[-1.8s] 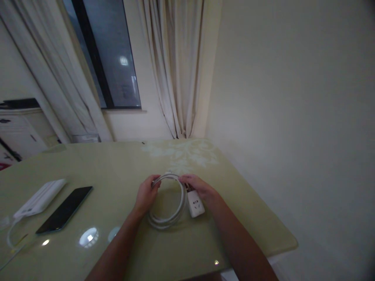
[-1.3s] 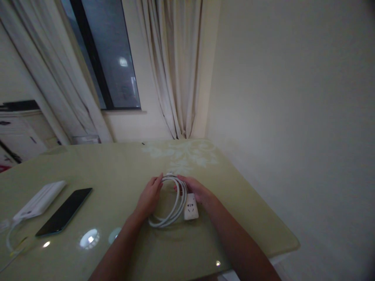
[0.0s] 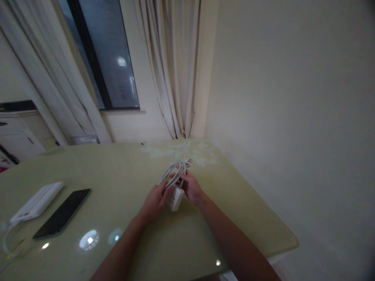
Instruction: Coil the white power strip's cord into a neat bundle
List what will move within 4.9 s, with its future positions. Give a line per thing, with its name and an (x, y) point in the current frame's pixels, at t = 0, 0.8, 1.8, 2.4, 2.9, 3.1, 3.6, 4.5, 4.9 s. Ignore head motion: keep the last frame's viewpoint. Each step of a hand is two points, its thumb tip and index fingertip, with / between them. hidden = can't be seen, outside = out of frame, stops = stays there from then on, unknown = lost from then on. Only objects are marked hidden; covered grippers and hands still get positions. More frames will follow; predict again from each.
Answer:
white power strip with cord: (176, 199) (181, 206) (188, 207) (187, 213) (187, 212) (186, 212) (183, 206) (184, 197) (178, 212)
left hand: (171, 188)/(174, 187) (164, 184)/(161, 194) (180, 209)/(172, 209) (173, 195)/(170, 196) (171, 191)/(170, 195) (171, 191)/(172, 194) (173, 195)/(171, 195) (168, 184)/(170, 186) (155, 179)/(154, 172)
right hand: (178, 173)/(177, 168) (174, 174)/(173, 186) (178, 172)/(173, 170) (172, 180)/(164, 177) (173, 178)/(166, 177) (172, 178)/(167, 177) (176, 174)/(174, 176) (176, 175)/(177, 176) (164, 191)/(164, 190)

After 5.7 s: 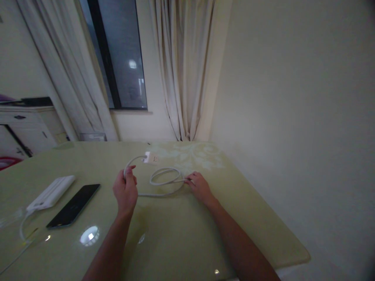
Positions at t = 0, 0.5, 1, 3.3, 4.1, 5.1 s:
white power strip with cord: (151, 158) (142, 157) (133, 164) (77, 125) (154, 115) (188, 169)
left hand: (129, 169)/(135, 167) (117, 169)/(123, 164) (129, 167)/(131, 164) (58, 126)/(78, 124) (143, 144)/(148, 138) unknown
right hand: (185, 181)/(185, 180) (235, 169)/(234, 169) (221, 167)/(225, 158) unknown

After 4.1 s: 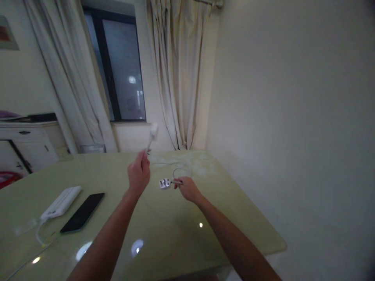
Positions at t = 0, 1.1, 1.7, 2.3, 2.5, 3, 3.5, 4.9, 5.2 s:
white power strip with cord: (154, 130) (184, 175) (178, 176) (175, 183) (168, 186) (180, 201) (195, 184) (213, 197) (208, 197)
right hand: (177, 182)/(175, 187) (178, 185)/(177, 186) (180, 181)/(177, 180) (174, 190)/(172, 184) (173, 190)/(174, 182) (172, 191)/(177, 178) (190, 182)/(189, 183) (196, 183)/(196, 186) (183, 190)/(186, 187)

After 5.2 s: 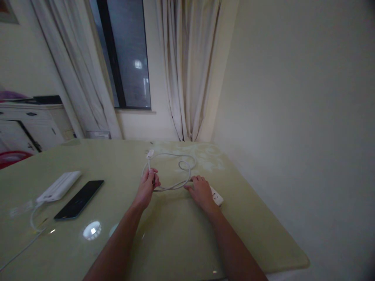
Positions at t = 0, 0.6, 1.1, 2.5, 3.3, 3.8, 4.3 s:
white power strip with cord: (215, 196) (221, 200) (215, 187) (223, 175) (195, 179) (146, 196) (165, 219)
left hand: (154, 169)/(156, 172) (97, 171)/(100, 175) (75, 177)/(84, 176) (145, 170)/(150, 169) (180, 192)/(177, 184) (167, 175)/(171, 171) (177, 189)/(181, 181)
right hand: (187, 185)/(190, 182) (226, 164)/(225, 174) (242, 172)/(234, 176) (193, 170)/(187, 179) (179, 179)/(177, 187) (178, 184)/(175, 173) (189, 174)/(181, 186)

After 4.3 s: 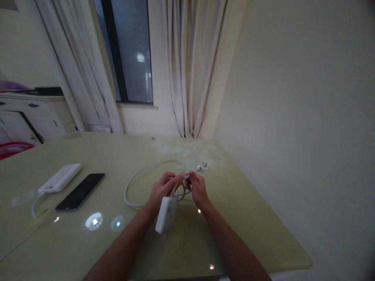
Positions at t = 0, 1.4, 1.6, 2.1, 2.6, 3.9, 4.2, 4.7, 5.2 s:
white power strip with cord: (166, 215) (185, 236) (174, 243) (135, 197) (133, 184) (125, 179) (104, 170) (103, 178) (131, 170)
left hand: (178, 185)/(183, 177) (182, 197)/(184, 191) (180, 203)/(186, 191) (159, 164)/(164, 165) (167, 169)/(175, 170) (142, 162)/(145, 166) (132, 158)/(132, 163) (134, 157)/(135, 163) (156, 162)/(156, 166)
right hand: (191, 170)/(183, 182) (185, 181)/(178, 175) (184, 185)/(177, 185) (180, 181)/(173, 179) (178, 180)/(181, 180) (180, 187)/(186, 197) (181, 188)/(191, 200) (203, 172)/(199, 186) (206, 165)/(202, 171)

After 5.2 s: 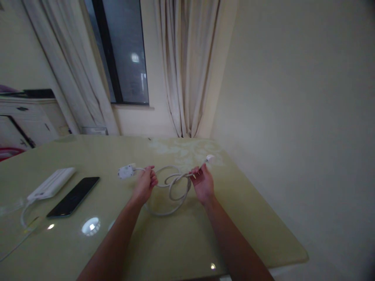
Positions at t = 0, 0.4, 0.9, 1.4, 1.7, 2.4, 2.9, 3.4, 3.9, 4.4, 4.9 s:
white power strip with cord: (127, 172) (153, 166) (161, 167) (158, 165) (169, 160) (168, 168) (168, 169) (166, 167) (162, 168) (159, 166) (162, 165)
left hand: (152, 163)/(153, 167) (165, 174)/(161, 178) (162, 182)/(164, 182) (158, 183)/(156, 183) (157, 180)/(164, 174) (161, 178)/(162, 176) (162, 174)/(161, 167) (162, 174)/(163, 168) (162, 171)/(163, 163) (151, 177)/(150, 169) (148, 176)/(149, 173)
right hand: (203, 164)/(200, 171) (200, 164)/(199, 172) (197, 166)/(199, 174) (195, 167)/(197, 172) (195, 167)/(195, 173) (195, 167)/(196, 173) (191, 169)/(192, 171) (185, 170)/(189, 172) (180, 175)/(178, 171) (179, 176)/(179, 172) (177, 180)/(177, 176)

